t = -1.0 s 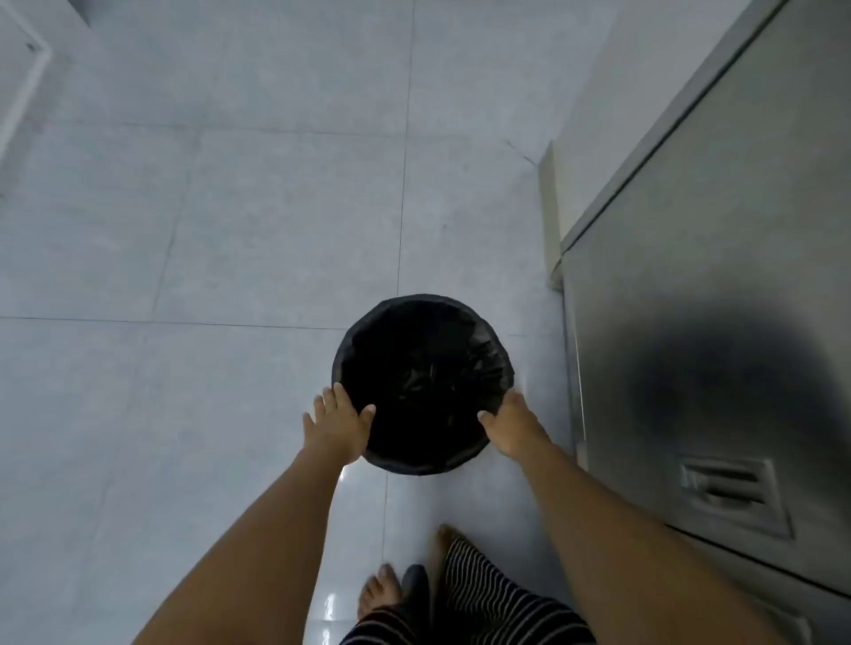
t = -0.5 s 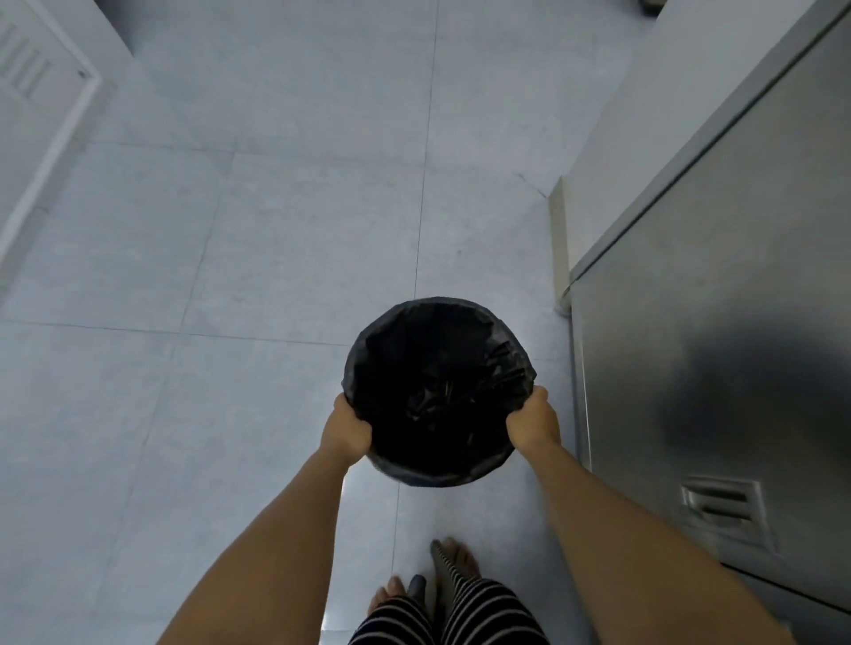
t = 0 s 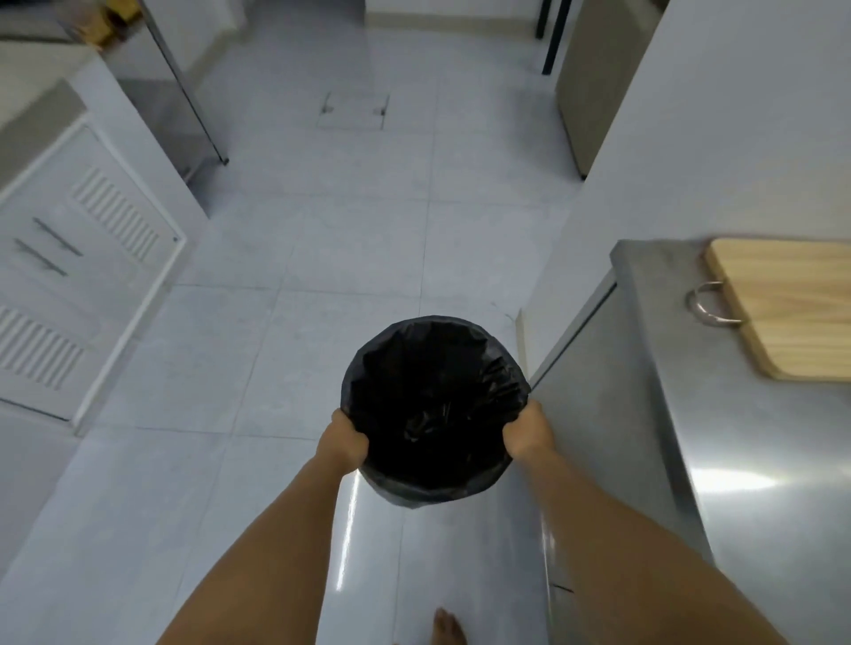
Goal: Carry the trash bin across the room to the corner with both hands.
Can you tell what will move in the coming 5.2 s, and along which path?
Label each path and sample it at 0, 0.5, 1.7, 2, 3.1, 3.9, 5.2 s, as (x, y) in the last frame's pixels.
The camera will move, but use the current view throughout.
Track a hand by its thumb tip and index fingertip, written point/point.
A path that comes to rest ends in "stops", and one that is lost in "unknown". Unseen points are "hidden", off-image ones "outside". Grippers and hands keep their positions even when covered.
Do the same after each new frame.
black trash bin with bag liner: (435, 408) (425, 288) (467, 73) (458, 36) outside outside outside
left hand: (360, 437)/(353, 420) (349, 310)/(341, 298) (436, 48)/(416, 77) (431, 11)/(412, 39) outside outside outside
right hand: (516, 425)/(523, 410) (503, 287)/(509, 278) (498, 50)/(518, 63) (486, 17)/(505, 32) outside outside outside

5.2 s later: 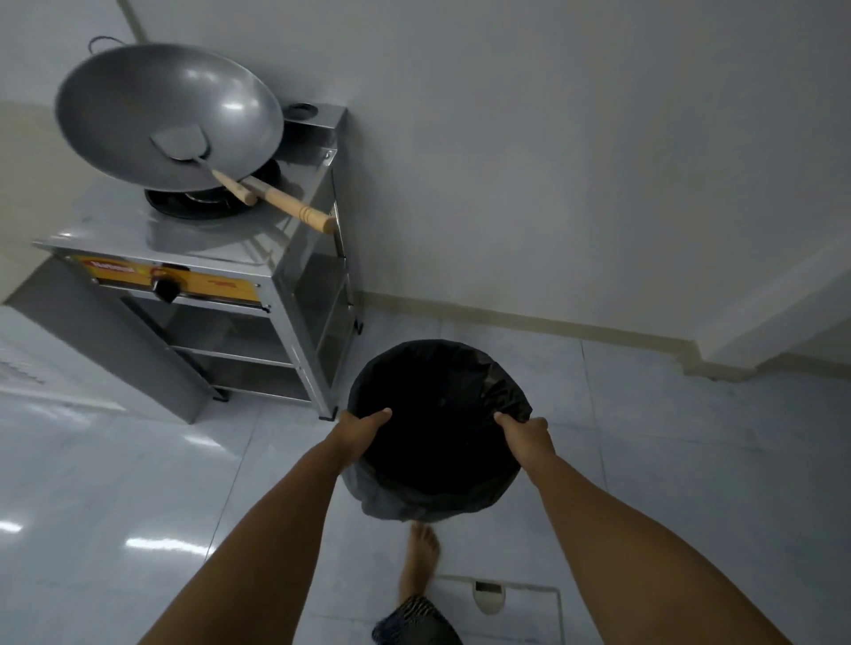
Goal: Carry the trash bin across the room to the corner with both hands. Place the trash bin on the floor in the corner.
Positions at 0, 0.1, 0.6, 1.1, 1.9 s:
black trash bin with bag liner: (436, 428) (435, 396) (423, 364) (416, 376) (415, 331)
left hand: (392, 405)/(366, 406) (394, 377)/(372, 383) (394, 358)/(380, 363) (384, 373)/(371, 373) (391, 342)/(373, 332)
right hand: (493, 411)/(524, 422) (485, 385)/(514, 398) (453, 360)/(474, 368) (447, 385)/(466, 381) (444, 341)/(462, 336)

